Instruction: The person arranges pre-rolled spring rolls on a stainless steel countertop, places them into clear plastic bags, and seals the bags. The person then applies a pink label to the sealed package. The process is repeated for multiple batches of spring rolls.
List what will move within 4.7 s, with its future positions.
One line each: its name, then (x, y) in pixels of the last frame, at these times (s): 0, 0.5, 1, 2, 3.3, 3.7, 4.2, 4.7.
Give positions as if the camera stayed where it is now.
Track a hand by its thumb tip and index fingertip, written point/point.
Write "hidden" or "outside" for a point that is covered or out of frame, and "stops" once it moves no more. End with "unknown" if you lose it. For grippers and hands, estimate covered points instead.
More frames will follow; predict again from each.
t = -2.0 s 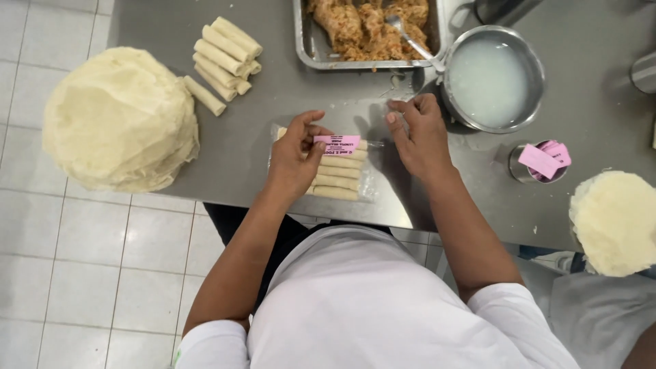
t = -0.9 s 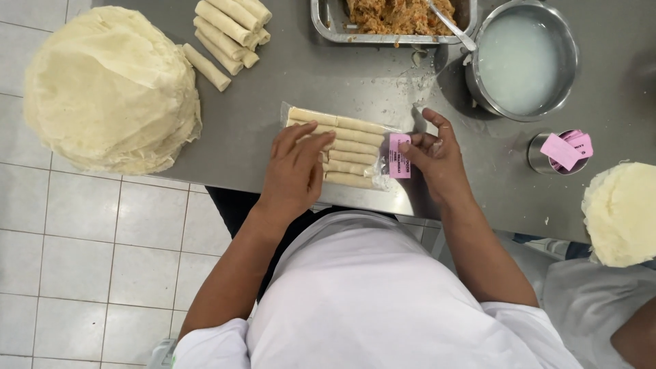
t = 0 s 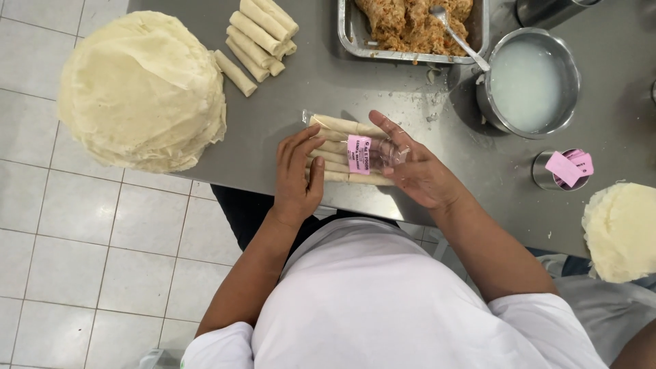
pink label: (359, 155) (354, 153) (368, 141) hidden (401, 151) (388, 134) (373, 116) outside
full clear pack of spring rolls: (348, 152) (349, 150) (355, 154) (355, 154) (403, 137) (360, 165) (390, 101) outside
left hand: (318, 156)/(324, 141) (332, 172)/(341, 174) (394, 204)/(396, 153) (408, 162)/(401, 116) (315, 129)/(326, 101) (284, 126)/(360, 124) (316, 161)/(359, 149) (242, 209)/(269, 179)
right hand: (385, 174)/(374, 117) (395, 167)/(379, 114) (440, 159)/(418, 138) (481, 170)/(464, 148) (447, 131)/(445, 130) (360, 232)/(353, 227) (434, 46)/(440, 64) outside

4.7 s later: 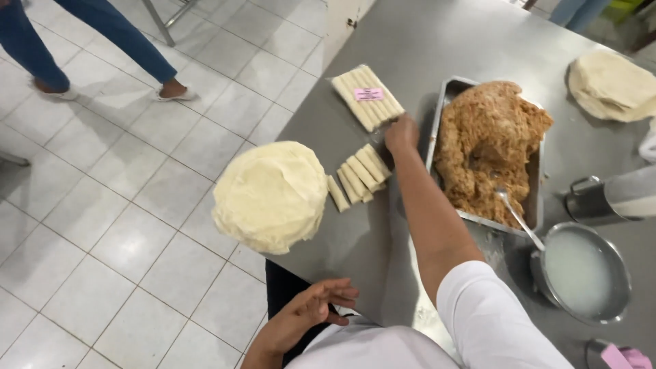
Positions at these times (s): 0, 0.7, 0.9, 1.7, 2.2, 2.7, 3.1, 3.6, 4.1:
pink label: (368, 94) (379, 85) stops
full clear pack of spring rolls: (368, 98) (379, 92) stops
spring roll: hidden hidden hidden (384, 240) (378, 274) (380, 271) (375, 273) stops
spring roll: hidden hidden (373, 154) (373, 155) (379, 251) (378, 260) stops
spring roll: hidden hidden hidden (352, 186) (352, 186) (352, 186) (348, 183) (367, 240) (375, 251)
left hand: (329, 304)/(348, 281) (337, 159)/(339, 139) (346, 154)/(350, 137) (373, 240)/(374, 229) (359, 276)/(370, 273) (361, 274)/(369, 264) (373, 274)/(375, 253) (364, 272)/(350, 237) (377, 285)/(365, 225)
right hand: (398, 116)/(402, 114) (364, 180)/(366, 164) (372, 180)/(369, 166) (381, 164)/(383, 155) (394, 256)/(386, 246) (390, 261)/(378, 253) (342, 212)/(352, 187) (385, 247)/(377, 241) (386, 249)/(381, 243)

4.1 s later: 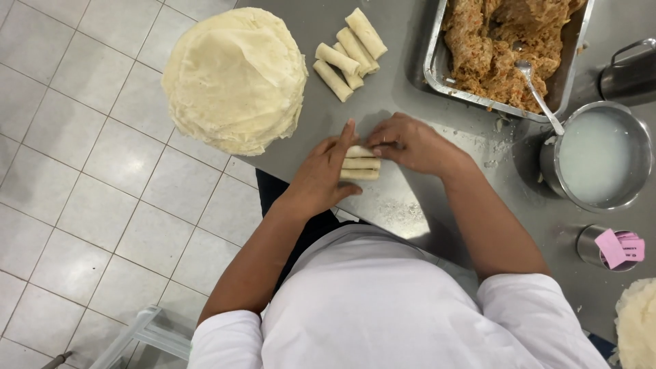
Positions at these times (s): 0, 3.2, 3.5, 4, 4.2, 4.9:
bunch of spring rolls: hidden (400, 174) (402, 201) (402, 201) (401, 196) (399, 175)
clear plastic bag: hidden hidden hidden (448, 151) (448, 134) (394, 99)
left hand: (362, 189)/(346, 121) (401, 192)/(404, 143) (414, 197)/(409, 149) (420, 160)/(421, 158) (414, 170)/(435, 197) (345, 138)/(368, 119)

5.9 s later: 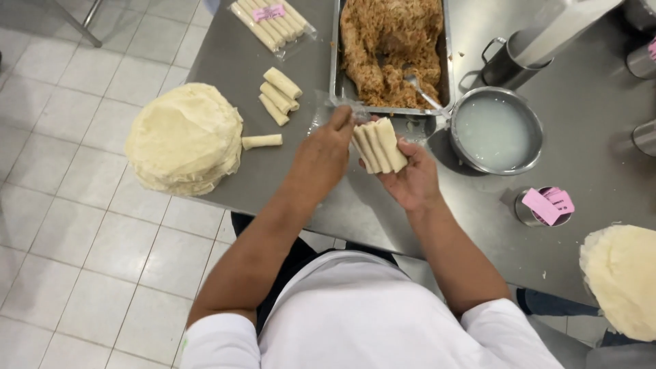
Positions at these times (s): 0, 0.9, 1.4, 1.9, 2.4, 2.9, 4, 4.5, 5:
bunch of spring rolls: (378, 146) (338, 162) (321, 170) (338, 131) (327, 135) (337, 144) (373, 171) stops
clear plastic bag: (343, 121) (317, 157) (307, 163) (325, 126) (329, 135) (344, 150) (387, 189) (380, 185) (384, 184)
left hand: (341, 144)/(352, 124) (387, 174)/(387, 159) (379, 173)/(384, 172) (382, 188)/(388, 181) (379, 186)/(374, 166) (388, 208)/(393, 202) (347, 186)/(357, 184) (341, 179)/(343, 174) (264, 148)/(260, 143)
right hand: (399, 139)/(375, 120) (371, 183)/(361, 166) (382, 157)/(368, 138) (374, 145)/(351, 131) (370, 129)/(345, 113) (376, 133)/(345, 121) (372, 211)/(363, 185) (373, 153)/(369, 142) (286, 122)/(284, 102)

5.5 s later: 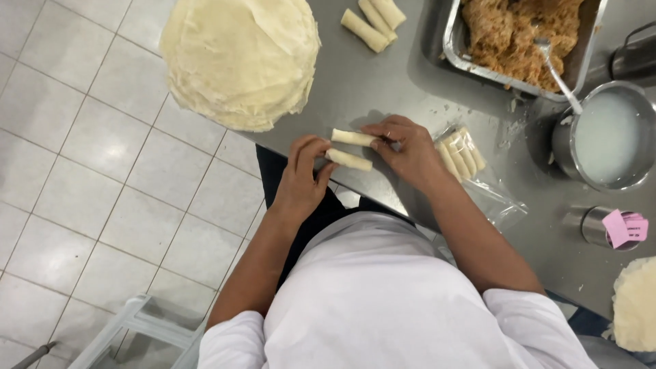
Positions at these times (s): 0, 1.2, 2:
spring roll: (348, 160) (351, 147) (604, 247)
spring roll: (354, 137) (356, 135) (623, 243)
left hand: (333, 161)/(328, 142) (346, 149)/(348, 126) (353, 142)/(347, 126)
right hand: (374, 143)/(363, 129) (347, 161)/(350, 122) (601, 251)/outside

